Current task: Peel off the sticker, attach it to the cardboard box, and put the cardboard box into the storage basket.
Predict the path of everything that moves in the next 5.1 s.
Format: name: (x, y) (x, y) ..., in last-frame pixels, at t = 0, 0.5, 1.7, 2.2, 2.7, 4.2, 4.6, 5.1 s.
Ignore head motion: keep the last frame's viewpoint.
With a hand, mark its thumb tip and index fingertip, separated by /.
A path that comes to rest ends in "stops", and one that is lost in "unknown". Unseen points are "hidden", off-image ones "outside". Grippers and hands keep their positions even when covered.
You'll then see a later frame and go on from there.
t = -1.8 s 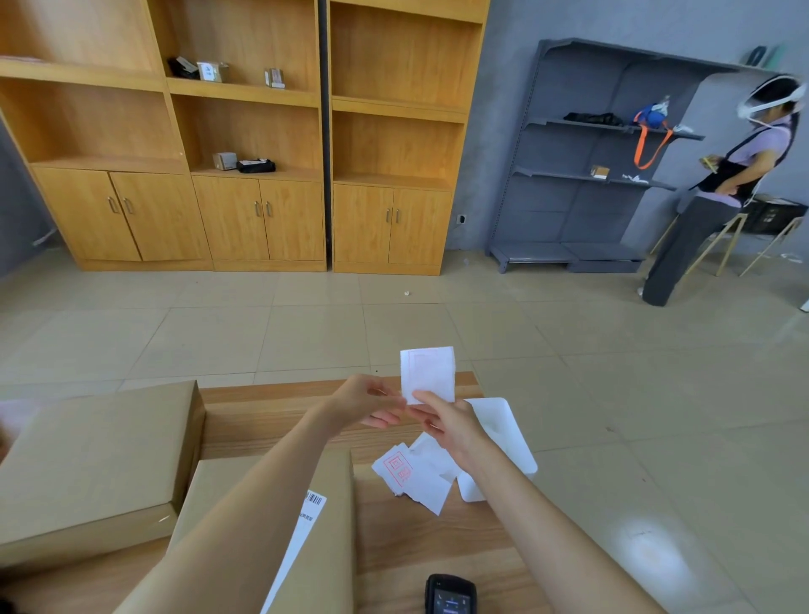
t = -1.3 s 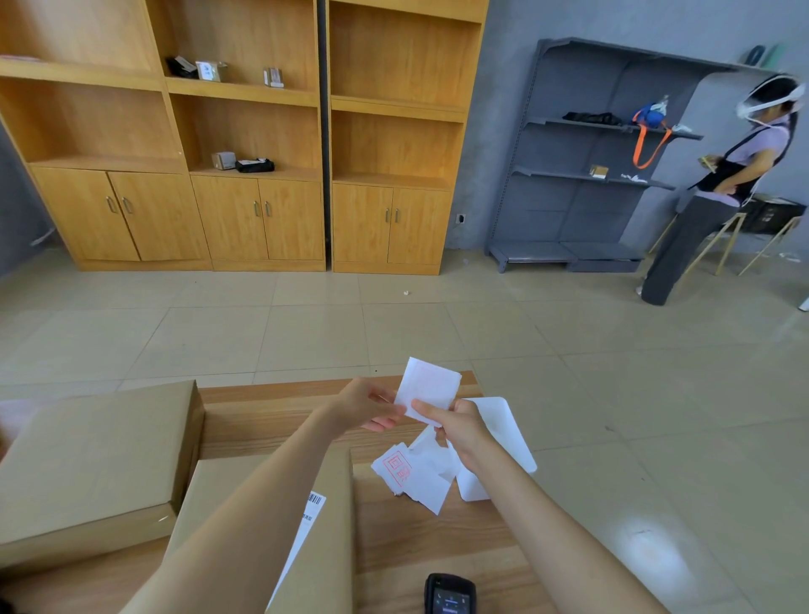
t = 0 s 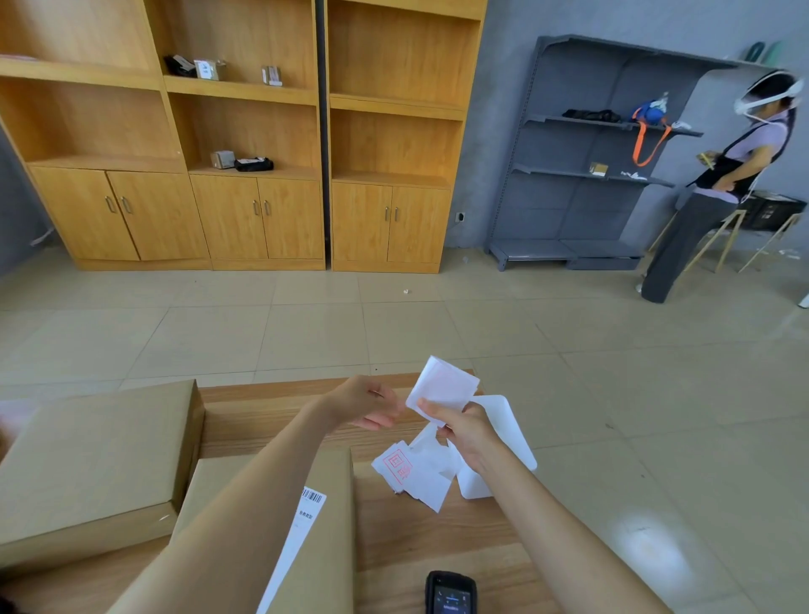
white label sheet with faint red print: (442, 390) (438, 391) (421, 390) (421, 396) (414, 383) (408, 394) (402, 399) (400, 390)
left hand: (395, 405)/(394, 408) (407, 400)/(407, 403) (400, 401)/(401, 401) (404, 433)/(414, 393) (380, 379)/(398, 388) (392, 380)/(398, 392) (384, 384)/(390, 393) (389, 401)/(386, 390)
right hand: (416, 404)/(423, 403) (411, 405)/(418, 402) (424, 395)/(418, 403) (417, 389)/(423, 408) (446, 374)/(422, 397) (419, 392)/(411, 400) (422, 392)/(405, 398) (416, 396)/(413, 400)

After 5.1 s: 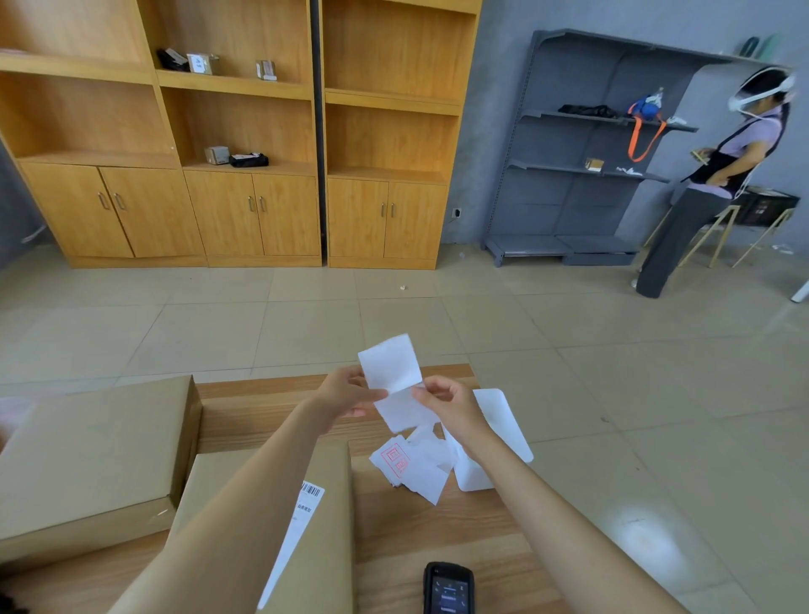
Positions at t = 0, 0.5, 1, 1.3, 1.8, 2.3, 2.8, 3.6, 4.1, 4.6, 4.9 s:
white label sheet with faint red print: (397, 384) (398, 404) (400, 397) (402, 403) (405, 403) (405, 402) (400, 419) (392, 497) (389, 501) (381, 493) (382, 481)
left hand: (386, 394)/(384, 383) (369, 401)/(384, 387) (389, 400)/(383, 378) (392, 405)/(395, 389) (395, 406)/(395, 391) (394, 407)/(393, 392) (390, 417)/(392, 405) (388, 482)/(382, 473) (373, 469)/(371, 466) (369, 447)/(377, 440) (365, 442)/(375, 436)
right hand: (413, 389)/(410, 393) (423, 390)/(413, 383) (420, 401)/(414, 387) (419, 398)/(425, 377) (417, 397)/(415, 394) (417, 398)/(414, 392) (416, 412)/(416, 399) (399, 477)/(402, 483) (405, 478)/(398, 450) (397, 466)/(406, 436) (400, 457)/(403, 447)

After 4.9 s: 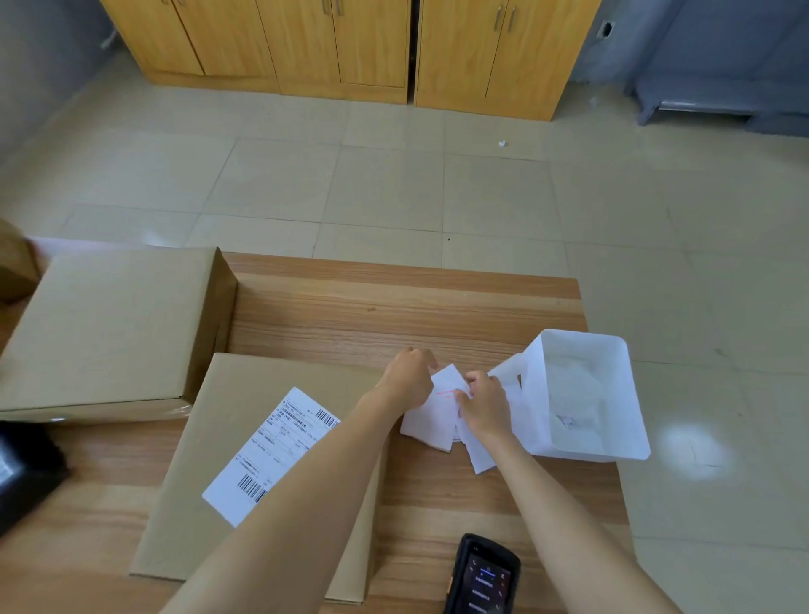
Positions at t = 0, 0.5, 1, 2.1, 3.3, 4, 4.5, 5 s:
white label sheet with faint red print: (429, 422) (417, 436) stops
white label sheet with bold red stamps: (449, 386) (442, 395) (461, 338) (472, 354) (469, 357) (474, 378) (459, 392) (425, 377)
left hand: (415, 371)/(430, 362) (414, 372)/(431, 365) (446, 351)/(433, 310) (449, 331)/(463, 316) (430, 336)/(436, 344) (448, 376)/(451, 335) (435, 381)/(443, 364) (411, 382)/(414, 361)
right hand: (458, 392)/(463, 377) (451, 404)/(460, 402) (473, 339)/(467, 349) (477, 381)/(478, 385) (502, 364)/(497, 362) (485, 382)/(480, 359) (482, 400)/(471, 373) (481, 392)/(463, 379)

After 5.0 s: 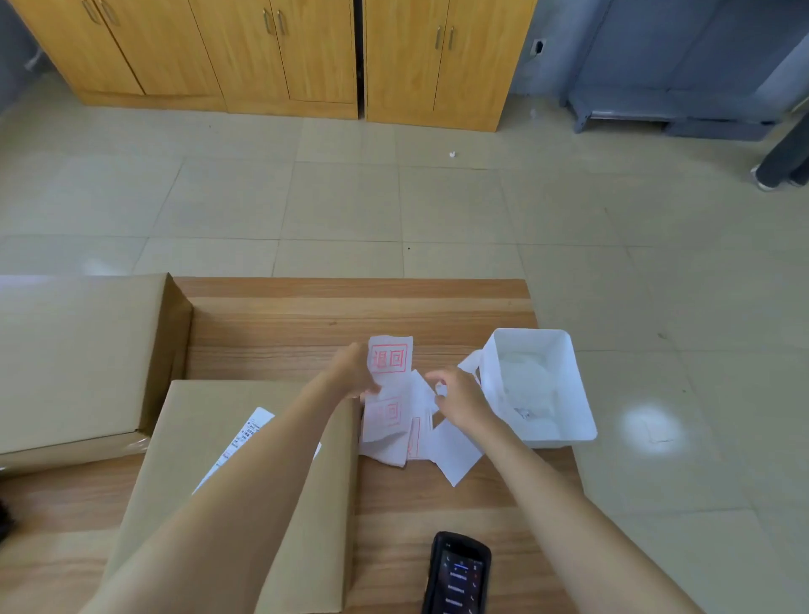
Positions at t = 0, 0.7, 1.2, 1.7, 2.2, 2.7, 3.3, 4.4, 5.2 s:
white label sheet with bold red stamps: (388, 385) (382, 392) (393, 387) (393, 373) (398, 371) (389, 372) (383, 383) stops
label sheet with translucent backing: (422, 394) (422, 394) (422, 394) (417, 399) (426, 385) (453, 345) (441, 339) (421, 337) (414, 355)
left hand: (374, 391)/(377, 370) (370, 385)/(354, 356) (376, 376)/(365, 343) (366, 369)/(365, 340) (365, 364)/(364, 338) (408, 352)/(399, 326) (399, 328)/(417, 324) (394, 352)/(387, 355) (417, 376)/(409, 348)
right hand: (443, 393)/(425, 383) (419, 390)/(429, 364) (424, 391)/(418, 360) (401, 399)/(421, 367) (414, 397)/(423, 390) (458, 339)/(461, 355) (442, 346)/(449, 330) (444, 323)/(438, 341) (445, 365)/(427, 339)

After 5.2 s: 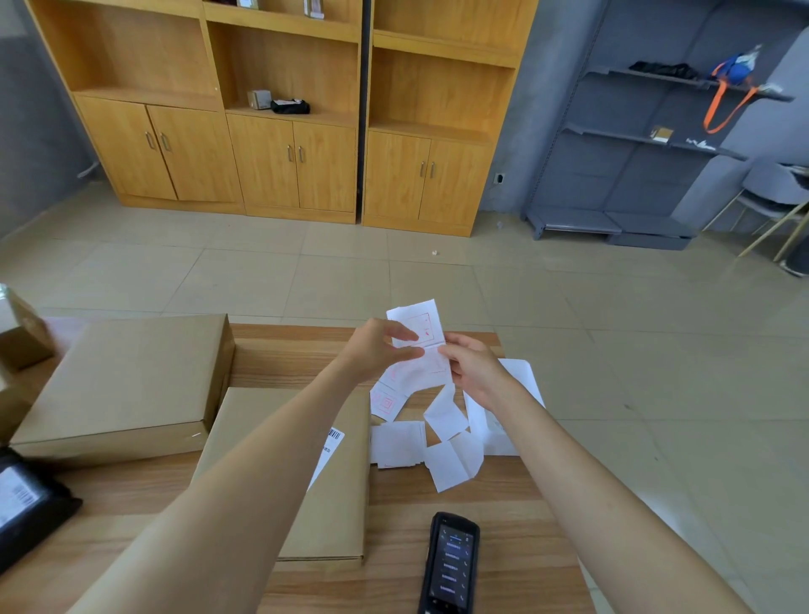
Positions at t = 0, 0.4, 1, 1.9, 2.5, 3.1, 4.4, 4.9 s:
label sheet with translucent backing: (421, 346) (424, 357) (435, 374) (436, 379) (445, 372) (453, 371) (462, 461) (462, 461)
white sticker with faint red outline: (416, 323) (411, 329) (417, 345) (423, 349) (423, 341) (401, 341) (394, 362) (366, 367)
left hand: (425, 352)/(418, 340) (410, 356)/(405, 323) (424, 347)/(424, 342) (423, 343)/(421, 348) (399, 337)/(398, 343) (371, 340)/(372, 345) (374, 329)/(376, 345) (345, 373)/(339, 361)
right hand: (441, 353)/(429, 338) (434, 342)/(431, 341) (432, 343)/(422, 342) (432, 345)/(434, 341) (461, 353)/(458, 349) (478, 367)/(471, 357) (413, 362)/(413, 361) (387, 376)/(386, 353)

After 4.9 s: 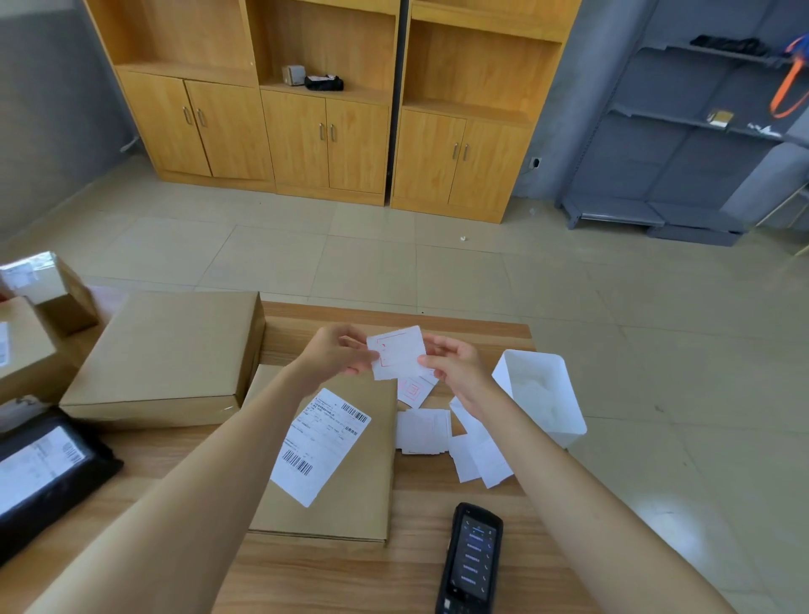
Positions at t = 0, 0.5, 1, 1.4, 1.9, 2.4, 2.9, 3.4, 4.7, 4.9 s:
white sticker with faint red outline: (397, 353) (369, 380) (358, 361) (358, 364) (373, 354) (370, 376) (358, 478) (354, 491) stops
left hand: (375, 359)/(369, 345) (376, 348)/(375, 350) (341, 346)/(336, 346) (345, 351)/(350, 337) (351, 380)/(349, 371) (346, 377)/(347, 376) (332, 474)/(334, 457) (332, 480)/(330, 455) (313, 500)/(314, 479) (262, 472)/(241, 446)
right hand: (418, 364)/(417, 340) (382, 351)/(378, 336) (377, 375)/(384, 362) (374, 369)/(379, 374) (384, 372)/(387, 377) (384, 367)/(402, 361) (373, 464)/(374, 456) (372, 472)/(373, 464) (381, 498)/(398, 459) (389, 472)/(409, 452)

